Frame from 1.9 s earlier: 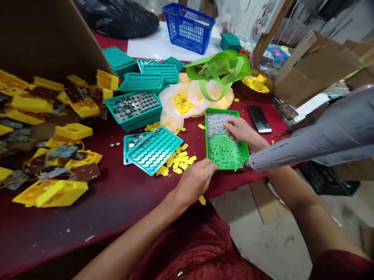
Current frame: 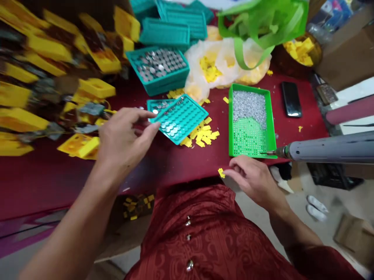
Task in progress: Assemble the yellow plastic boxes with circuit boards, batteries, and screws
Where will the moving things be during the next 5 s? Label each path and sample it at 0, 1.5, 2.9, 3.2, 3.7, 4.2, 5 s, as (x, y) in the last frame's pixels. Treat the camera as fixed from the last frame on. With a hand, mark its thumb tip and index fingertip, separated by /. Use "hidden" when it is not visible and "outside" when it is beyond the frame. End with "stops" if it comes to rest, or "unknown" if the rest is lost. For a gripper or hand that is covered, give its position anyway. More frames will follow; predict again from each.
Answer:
yellow plastic box: (90, 148) (105, 151) (13, 215) (97, 204) (118, 208) (140, 184) (157, 175)
circuit board with wired buzzer: hidden hidden (87, 182) (138, 179) (143, 180) (145, 161) (156, 152)
left hand: (162, 124)/(161, 118) (116, 156)/(91, 136) outside/(21, 199) (85, 207)/(106, 193) (103, 204)/(120, 191) (132, 184)/(146, 168) (159, 182)/(158, 159)
right hand: (223, 171)/(227, 169) (117, 125)/(117, 127) (97, 154)/(97, 155) (151, 164)/(149, 161) (158, 164)/(160, 165) (162, 155)/(160, 154) (171, 172)/(166, 173)

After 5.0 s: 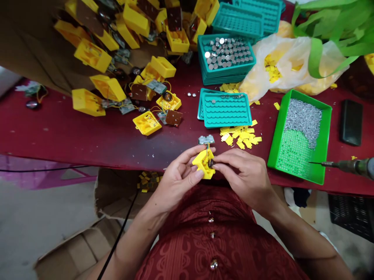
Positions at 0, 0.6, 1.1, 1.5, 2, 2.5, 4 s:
yellow plastic box: (204, 163) (202, 164) (199, 177) (194, 177) (178, 185) (191, 184) (198, 176)
circuit board with wired buzzer: (206, 140) (211, 145) (215, 154) (207, 155) (181, 201) (188, 208) (197, 179)
left hand: (207, 171)/(207, 148) (214, 169)/(210, 153) (216, 176)/(212, 162) (206, 170)/(204, 163) (170, 192)/(191, 168) (197, 188)/(199, 171) (209, 183)/(209, 159)
right hand: (215, 164)/(210, 164) (216, 168)/(208, 171) (226, 155)/(220, 147) (210, 156)/(212, 156) (194, 199)/(189, 206) (202, 210)/(199, 212) (210, 177)/(203, 181)

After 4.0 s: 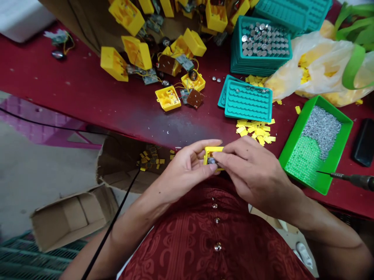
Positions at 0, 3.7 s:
gray electric screwdriver: (361, 181) outside
yellow plastic box: (213, 158) (273, 167)
circuit board with wired buzzer: (212, 160) (273, 168)
left hand: (224, 166)/(225, 144) (280, 167)/(278, 159)
right hand: (226, 160)/(217, 163) outside

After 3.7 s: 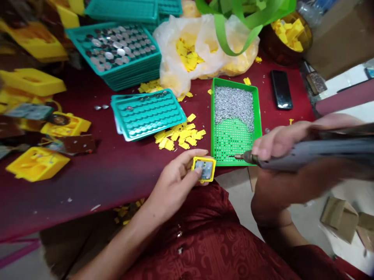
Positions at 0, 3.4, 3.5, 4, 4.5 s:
gray electric screwdriver: (318, 154) (297, 172) (297, 173) (298, 171) hidden
yellow plastic box: (203, 169) (195, 177) (196, 178) (197, 179) (200, 181)
circuit board with wired buzzer: (204, 170) (196, 177) (197, 178) (198, 178) (202, 181)
left hand: (205, 167)/(208, 155) (201, 177)/(201, 162) (202, 178)/(203, 161) (202, 180)/(205, 162) (204, 181)/(212, 166)

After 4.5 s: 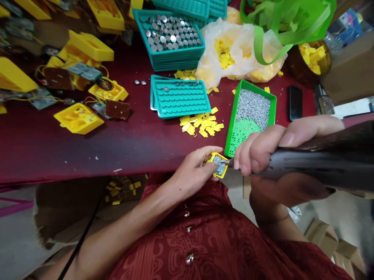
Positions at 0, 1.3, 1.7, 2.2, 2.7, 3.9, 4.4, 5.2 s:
green screw tray: (252, 115) (252, 115) (252, 115) (245, 110) (239, 113) stops
yellow plastic box: (218, 165) (178, 159) (179, 159) (171, 156) (162, 148) (149, 141) (148, 138) (148, 132)
circuit board with wired buzzer: (219, 165) (178, 160) (179, 161) (171, 156) (163, 148) hidden hidden hidden
silver button battery: hidden hidden hidden hidden hidden hidden (153, 133) (147, 127)
left hand: (223, 164)/(229, 155) (184, 155)/(187, 145) (183, 154)/(187, 145) (173, 150)/(176, 140) (163, 147)/(165, 134) (147, 132)/(160, 126) (144, 133)/(152, 121) (142, 126)/(153, 120)

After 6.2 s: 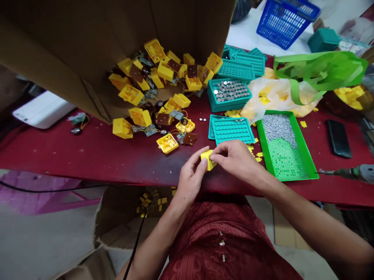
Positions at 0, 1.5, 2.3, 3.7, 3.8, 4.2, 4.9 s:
yellow plastic box: (208, 159) (216, 164) (223, 170) (217, 165) (213, 164) (212, 166) (213, 167)
left hand: (209, 158)/(210, 149) (224, 166)/(220, 151) (229, 171)/(230, 155) (222, 160)/(218, 152) (220, 159)/(216, 153) (217, 161)/(215, 156) (220, 162)/(216, 156)
right hand: (212, 156)/(210, 158) (221, 156)/(220, 160) (224, 161)/(230, 156) (242, 161)/(237, 161) (240, 162)/(235, 163) (237, 166)/(229, 161) (239, 164)/(234, 163)

